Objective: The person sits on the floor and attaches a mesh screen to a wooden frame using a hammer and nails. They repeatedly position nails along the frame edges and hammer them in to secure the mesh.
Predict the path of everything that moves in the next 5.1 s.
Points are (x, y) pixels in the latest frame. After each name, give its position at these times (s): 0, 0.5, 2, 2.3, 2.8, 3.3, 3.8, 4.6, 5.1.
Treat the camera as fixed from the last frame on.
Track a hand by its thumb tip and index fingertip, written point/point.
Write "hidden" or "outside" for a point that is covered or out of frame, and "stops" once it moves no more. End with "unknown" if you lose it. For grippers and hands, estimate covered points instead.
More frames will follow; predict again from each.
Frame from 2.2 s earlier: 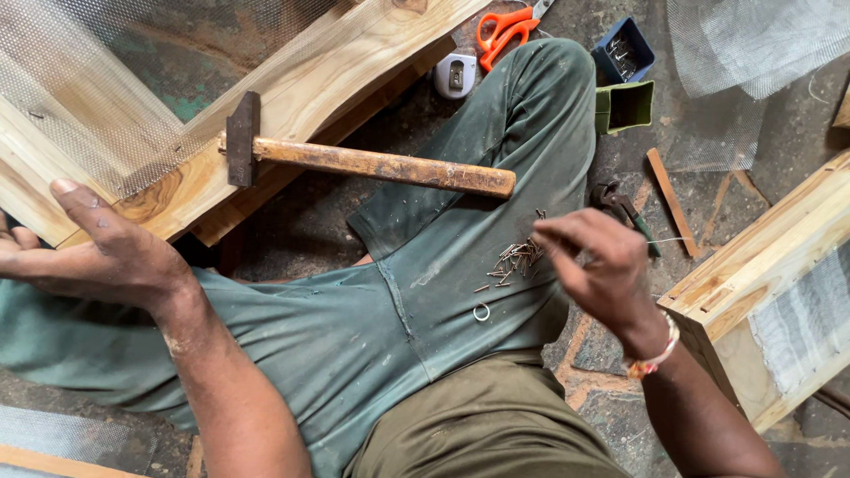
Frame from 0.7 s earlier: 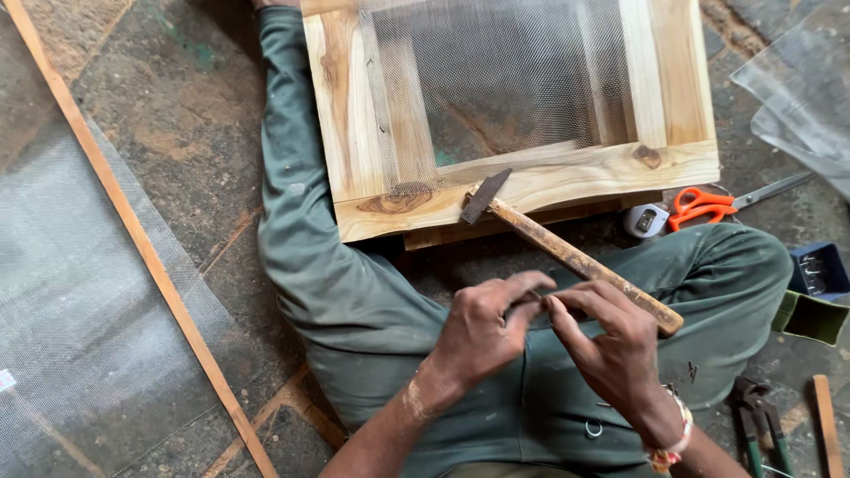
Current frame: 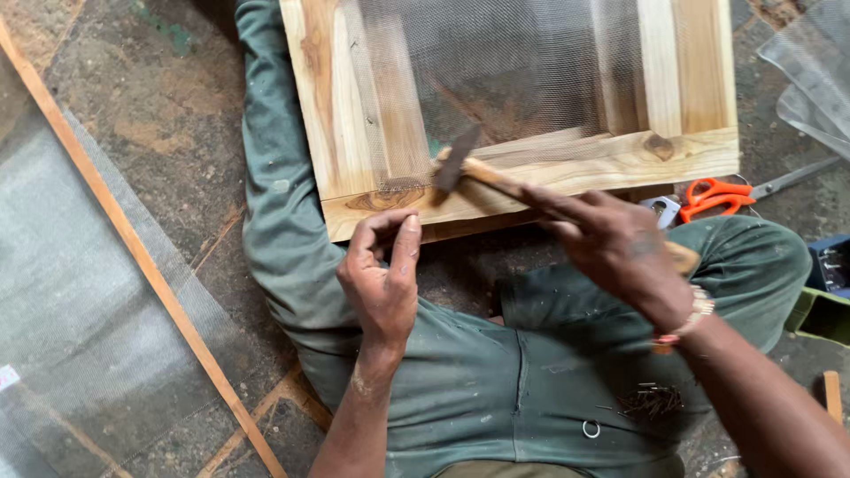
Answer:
wooden-handled hammer: (558, 210) (623, 195) (625, 199) (616, 205) (606, 204) (631, 219) (628, 238) (616, 247) (595, 203)
wooden frame with mesh screen: (507, 66) (507, 66) (504, 55) (496, 57) (489, 57) (501, 43) (510, 66) (487, 81) (461, 34)
left hand: (408, 217)/(406, 212) (478, 165)/(476, 161) (486, 167)/(481, 163) (488, 165)/(479, 166) (491, 164)/(483, 164) (496, 66)/(457, 9) (513, 33)/outside (472, 102)/(459, 39) (463, 190)/(460, 142)
right hand: (550, 226)/(531, 185) (618, 218)/(600, 178) (618, 224)/(629, 174) (608, 215)/(610, 184) (608, 211)/(598, 185) (635, 235)/(630, 202) (625, 250)/(629, 217) (619, 254)/(610, 216) (590, 224)/(587, 177)

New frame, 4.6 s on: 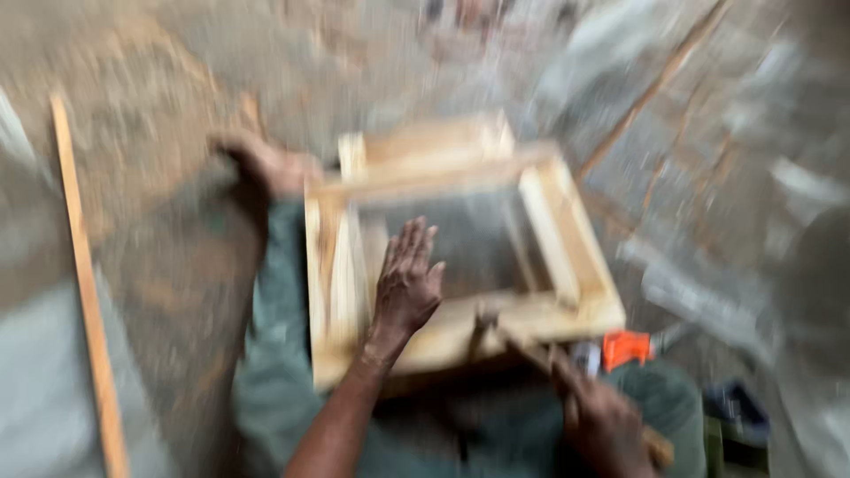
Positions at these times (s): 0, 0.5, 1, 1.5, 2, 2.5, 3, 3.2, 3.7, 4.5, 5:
wooden-handled hammer: (564, 374) (535, 336) (510, 329) (506, 307) (513, 322) (517, 321) (511, 318) (509, 313) (527, 335) (530, 346) (532, 344)
wooden frame with mesh screen: (452, 252) (443, 225) (440, 222) (437, 217) (437, 221) (434, 221) (436, 221) (436, 219) (439, 223) (428, 261) (423, 271)
left hand: (440, 263)/(429, 223) (437, 331)/(433, 293) (430, 322)/(434, 289) (432, 321)/(432, 286) (430, 318)/(433, 287) (435, 318)/(437, 290) (438, 325)/(435, 294) (438, 325)/(434, 293) (440, 328)/(433, 292) (462, 332)/(460, 302) (458, 330)/(459, 303)
right hand: (570, 382)/(555, 349) (540, 355)/(530, 317) (520, 347)/(502, 314) (524, 326)/(505, 292) (527, 339)/(506, 305) (535, 330)/(502, 301) (538, 333)/(505, 299) (528, 331)/(512, 303) (544, 352)/(523, 318) (595, 396)/(593, 380) (582, 475)/(600, 461)

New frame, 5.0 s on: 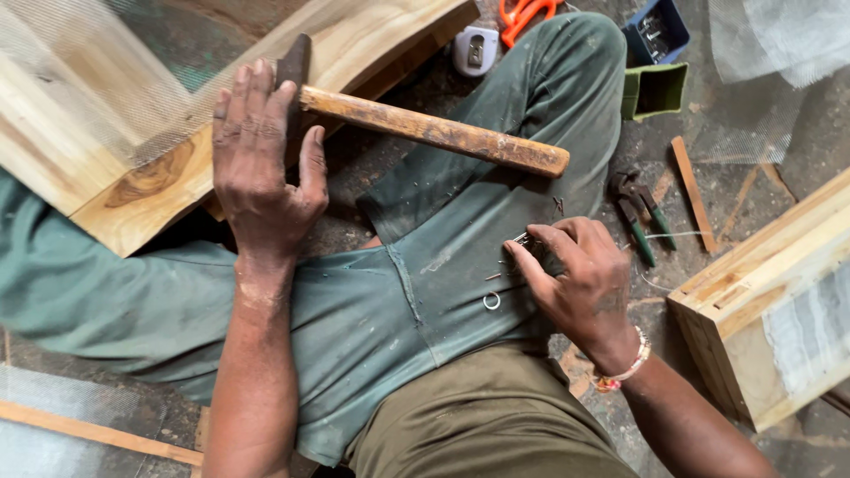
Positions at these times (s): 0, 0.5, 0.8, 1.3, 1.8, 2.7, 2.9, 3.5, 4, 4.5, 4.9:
wooden-handled hammer: (422, 127) (422, 127) (422, 127) (422, 127) (419, 148) (415, 159) (415, 159) (415, 159) (415, 159) (419, 153) (533, 152)
wooden frame with mesh screen: (186, 40) (182, 12) outside outside outside outside outside outside outside outside outside
small metal nail: hidden hidden (510, 244) (414, 226) (274, 137) (332, 8) (328, 11) (328, 21) (335, 17) hidden hidden
left hand: (312, 130)/(287, 82) (312, 129)/(283, 82) (391, 182)/(391, 161) (406, 238)/(414, 203) (271, 147)/(265, 131) (320, 6)/outside (323, 16)/(325, 7) (323, 26)/(320, 20) (332, 24)/(326, 18) (338, 24)/(334, 21) (340, 22)/(333, 16)
right hand: (518, 249)/(537, 229) (520, 239)/(536, 232) (516, 240)/(521, 235) (425, 230)/(426, 224) (391, 174)/(365, 125) (381, 100)/outside (387, 91)/outside (388, 94)/outside unknown

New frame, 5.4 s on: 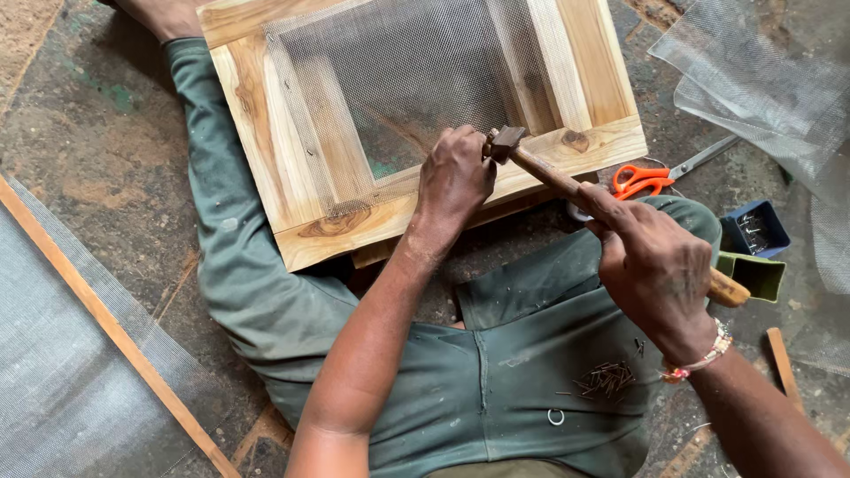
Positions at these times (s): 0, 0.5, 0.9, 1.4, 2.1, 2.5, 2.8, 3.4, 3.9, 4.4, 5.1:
wooden-handled hammer: (611, 214) (610, 206) (615, 205) (603, 201) (610, 192) (609, 185) (604, 194) (619, 199) (610, 195) (672, 173) (627, 173)
left hand: (487, 155)/(482, 155) (490, 152)/(484, 156) (491, 152)/(486, 152) (513, 204)/(477, 164) (499, 203)/(482, 171) (500, 201)/(483, 169) (502, 199)/(482, 170) (502, 198)/(485, 173) (500, 199)/(482, 170) (349, 218)/(281, 199) (290, 141)/(246, 142)
right hand: (605, 226)/(588, 184) (606, 223)/(583, 181) (610, 217)/(588, 181) (601, 215)/(581, 179) (598, 209)/(587, 175) (598, 210)/(587, 181) (591, 211)/(577, 177) (607, 205)/(579, 175) (596, 213)/(581, 180) (634, 190)/(650, 186) (605, 187)/(622, 185)

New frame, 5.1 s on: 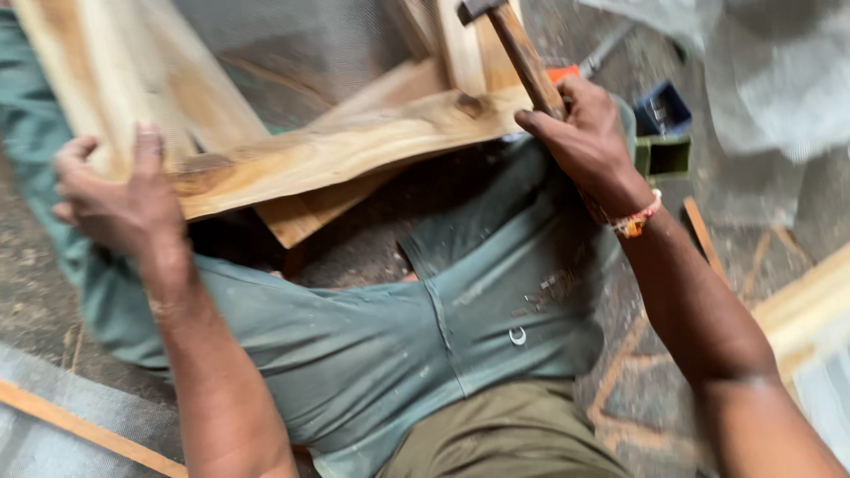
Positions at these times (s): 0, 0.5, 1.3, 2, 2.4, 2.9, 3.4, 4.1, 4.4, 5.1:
wooden-handled hammer: (545, 96) (552, 89) (530, 74) hidden hidden hidden hidden hidden (526, 61) (526, 50)
wooden frame with mesh screen: (292, 33) (320, 51) (299, 63) (304, 87) (310, 79) (299, 81) (292, 84) (300, 68) (293, 44) (299, 20)
small metal nail: hidden hidden hidden hidden hidden hidden hidden (548, 313) (461, 146) (446, 99)
left hand: (150, 138)/(92, 152) (483, 179)/(442, 112) (472, 172)/(447, 108) (543, 307)/(548, 298) (536, 315)/(532, 316) (526, 320)/(528, 314) (521, 316)/(547, 292) (533, 311)/(536, 301) (459, 153)/(454, 145) (442, 99)/(438, 93)
right hand: (524, 115)/(541, 109) (511, 108)/(537, 105) (479, 110)/(529, 92) (476, 99)/(494, 106) (478, 96)/(492, 100) (476, 99)/(492, 104) (473, 99)/(488, 103) (475, 104)/(520, 82) (477, 105)/(536, 83) (474, 101)/(539, 82)

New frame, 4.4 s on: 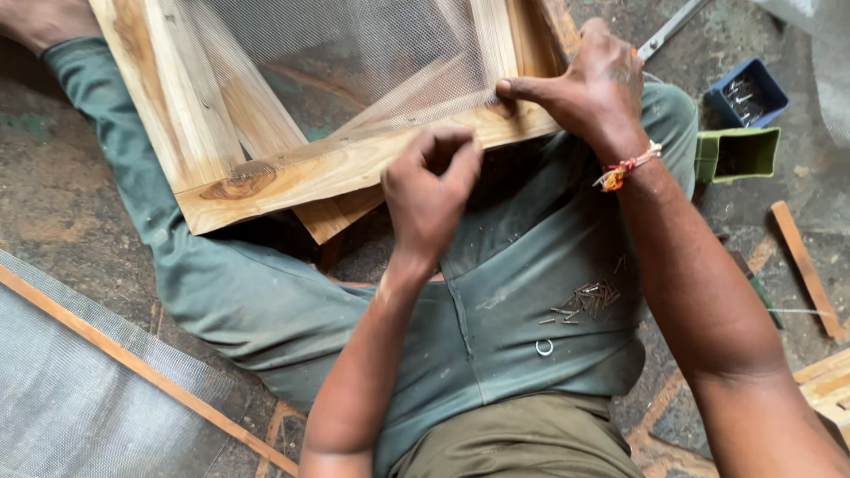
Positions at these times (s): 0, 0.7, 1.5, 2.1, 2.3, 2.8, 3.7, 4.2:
wooden-handled hammer: (568, 37) (565, 26) (568, 22) (570, 25) (573, 25) (581, 19) (690, 20) (629, 103)
wooden frame with mesh screen: (332, 40) (331, 19) (330, 4) (327, 3) outside outside outside outside
small metal nail: (477, 135) (472, 85) (477, 87) (481, 84) (485, 78) (486, 76) hidden hidden
left hand: (474, 143)/(470, 134) (467, 86)/(464, 80) (476, 87)/(464, 86) (478, 86)/(470, 85) (481, 77)/(474, 77) (483, 73)/(472, 74) (482, 69)/(475, 69) (475, 47)/(465, 50)
right hand: (512, 88)/(581, 60) (506, 84)/(583, 59) (506, 84)/(582, 63) (506, 81)/(583, 55) (508, 75)/(588, 48) (510, 71)/(590, 47) (650, 39)/(682, 6) (620, 108)/(581, 71)

